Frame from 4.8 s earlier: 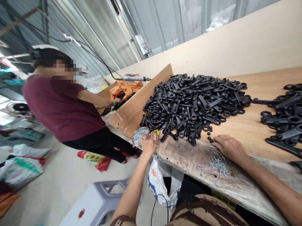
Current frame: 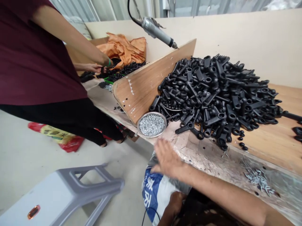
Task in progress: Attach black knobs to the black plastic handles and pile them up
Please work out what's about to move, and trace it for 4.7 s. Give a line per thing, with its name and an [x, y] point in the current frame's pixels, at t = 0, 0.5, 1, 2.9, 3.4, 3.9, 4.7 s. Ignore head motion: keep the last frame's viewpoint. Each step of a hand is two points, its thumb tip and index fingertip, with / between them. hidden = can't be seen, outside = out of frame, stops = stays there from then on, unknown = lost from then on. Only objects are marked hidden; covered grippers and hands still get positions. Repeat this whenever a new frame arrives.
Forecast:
black plastic handle: hidden hidden hidden hidden hidden outside [269, 130]
right hand: [151, 175]/[150, 155] [163, 199]/[161, 191] [183, 183]/[183, 184] [242, 147]/[241, 147] [235, 151]/[234, 149] [259, 137]/[257, 135] outside/[301, 137]

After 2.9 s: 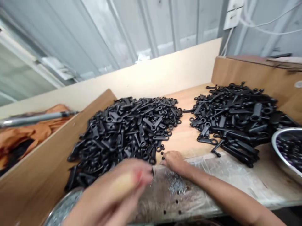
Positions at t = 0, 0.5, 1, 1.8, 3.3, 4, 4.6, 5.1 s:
black plastic handle: hidden hidden [172, 107] [164, 140] [172, 144] [172, 145] [174, 145] hidden
right hand: [163, 161]/[166, 159] [165, 164]/[166, 162] [167, 146]/[166, 144] [178, 137]/[177, 136] [177, 138]/[176, 139] [176, 140]/[175, 141] [176, 139]/[176, 143] [217, 100]/[216, 99]

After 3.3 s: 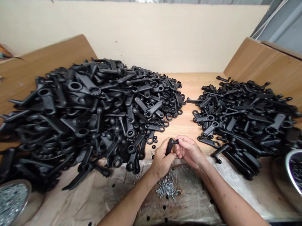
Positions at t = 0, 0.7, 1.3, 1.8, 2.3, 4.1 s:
left hand: [175, 154]/[178, 149] [173, 151]/[176, 145] [175, 149]/[173, 139] [156, 140]/[139, 125] [122, 136]/[98, 126] [160, 145]/[168, 140]
right hand: [179, 140]/[176, 140] [178, 142]/[176, 143] [177, 141]/[176, 145] [247, 101]/[243, 99] [190, 105]/[189, 104] unknown

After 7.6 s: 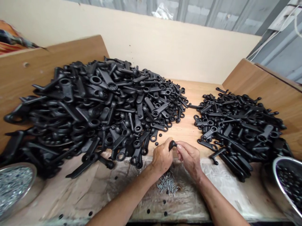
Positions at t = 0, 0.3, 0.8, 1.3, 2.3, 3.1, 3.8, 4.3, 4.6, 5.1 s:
black plastic handle: hidden hidden hidden [164, 163] [165, 145] [159, 142] [154, 140] [178, 159] [173, 148] [168, 143]
small black knob: hidden hidden hidden hidden [181, 133] [176, 142] [180, 140] [184, 149] [181, 146] [175, 140]
left hand: [170, 147]/[172, 141] [170, 148]/[173, 142] [177, 149]/[174, 132] [160, 154]/[164, 155] [163, 149]/[162, 145] unknown
right hand: [178, 146]/[174, 145] [177, 144]/[176, 150] [187, 140]/[184, 145] [215, 126]/[212, 121] [182, 131]/[179, 132] [180, 141]/[177, 142] [182, 142]/[179, 141] [184, 147]/[180, 147] [182, 144]/[177, 142] [177, 141]/[174, 140]

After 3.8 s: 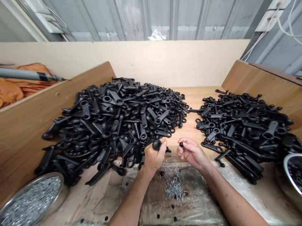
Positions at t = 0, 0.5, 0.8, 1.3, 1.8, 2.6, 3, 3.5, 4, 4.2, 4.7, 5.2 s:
black plastic handle: [159, 146] [180, 162] [176, 153] [172, 148] [173, 148] [188, 140] hidden hidden hidden hidden hidden hidden
small black knob: [181, 144] [186, 152] [183, 150] [178, 145] [178, 146] hidden hidden hidden hidden hidden hidden hidden
left hand: [165, 145]/[168, 144] [182, 176]/[185, 155] [179, 159]/[177, 141] [176, 154]/[178, 149] [174, 150]/[174, 139] [168, 145]/[161, 131] [156, 138]/[152, 130] [127, 137]/[125, 130] [146, 138]/[145, 132] [165, 130]/[167, 126] [189, 109]/[190, 109] [189, 109]/[191, 109]
right hand: [183, 146]/[180, 145] [186, 150]/[183, 151] [184, 148]/[180, 146] [179, 145]/[177, 144] [178, 145]/[177, 148] [200, 138]/[197, 139] [267, 132]/[266, 127] [163, 167]/[162, 166] [177, 151]/[176, 150] [198, 136]/[196, 135] [193, 138]/[191, 141] [195, 137]/[192, 139]

